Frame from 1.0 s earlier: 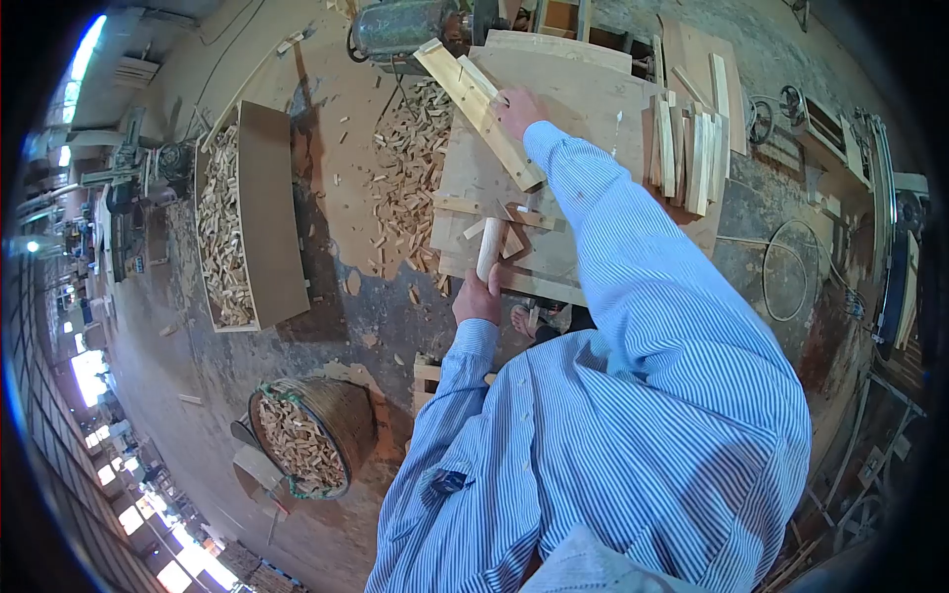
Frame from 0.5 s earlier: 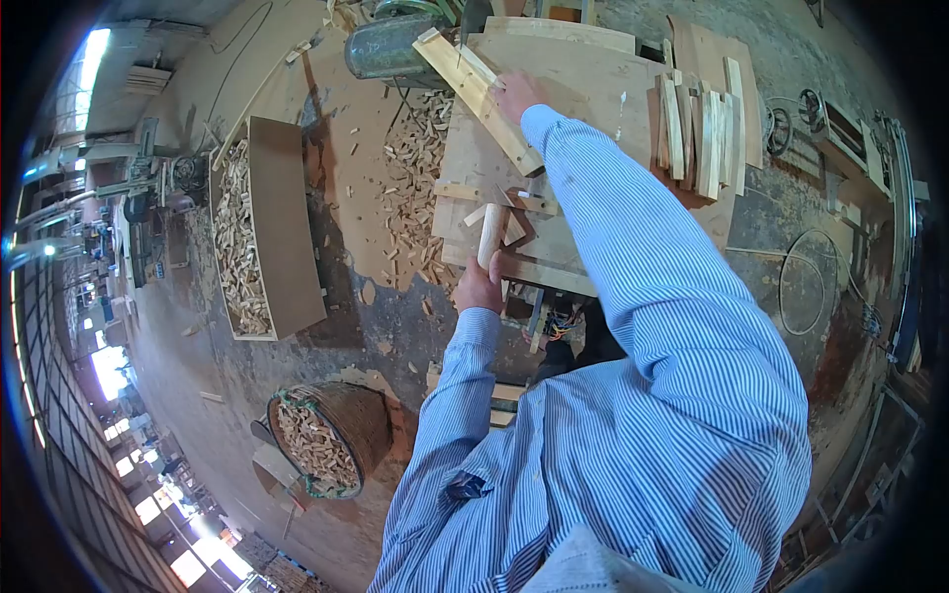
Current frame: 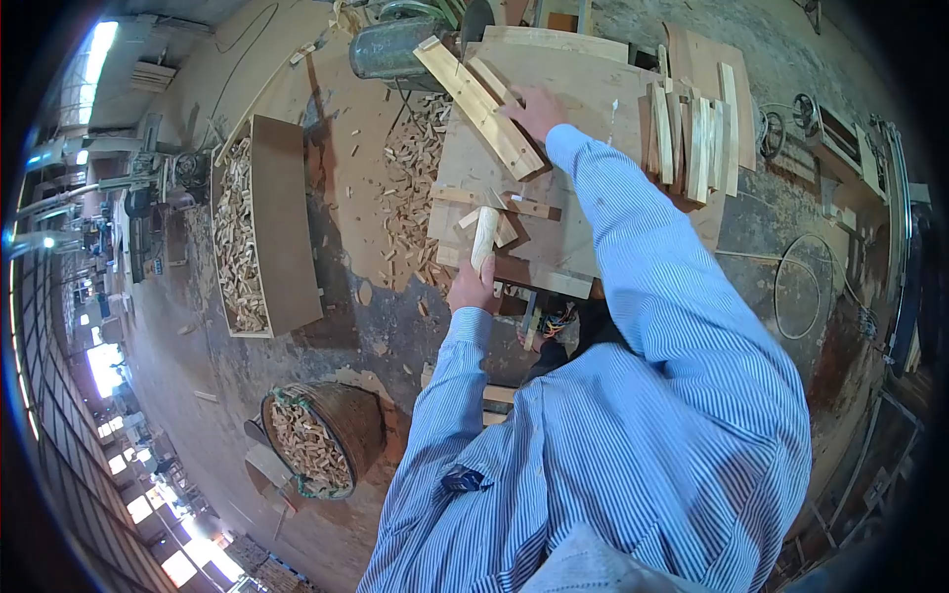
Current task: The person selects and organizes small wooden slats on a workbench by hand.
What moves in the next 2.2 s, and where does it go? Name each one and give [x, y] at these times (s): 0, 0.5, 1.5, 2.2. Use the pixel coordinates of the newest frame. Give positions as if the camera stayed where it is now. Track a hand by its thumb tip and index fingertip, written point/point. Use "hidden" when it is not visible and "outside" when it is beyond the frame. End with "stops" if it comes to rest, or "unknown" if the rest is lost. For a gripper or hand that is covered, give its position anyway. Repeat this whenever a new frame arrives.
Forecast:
short pale wooden slat: [491, 80] [459, 104] [484, 67] [467, 107]
wooden sliding saw table with angled fence and handle: [543, 160] [532, 199] [540, 150] [532, 194]
left hand: [491, 257]/[473, 265] [481, 301]/[465, 309] [489, 248]/[473, 257] [482, 295]/[466, 305]
right hand: [508, 98]/[513, 86] [476, 121]/[477, 120] [491, 66]/[491, 68] [478, 120]/[481, 117]

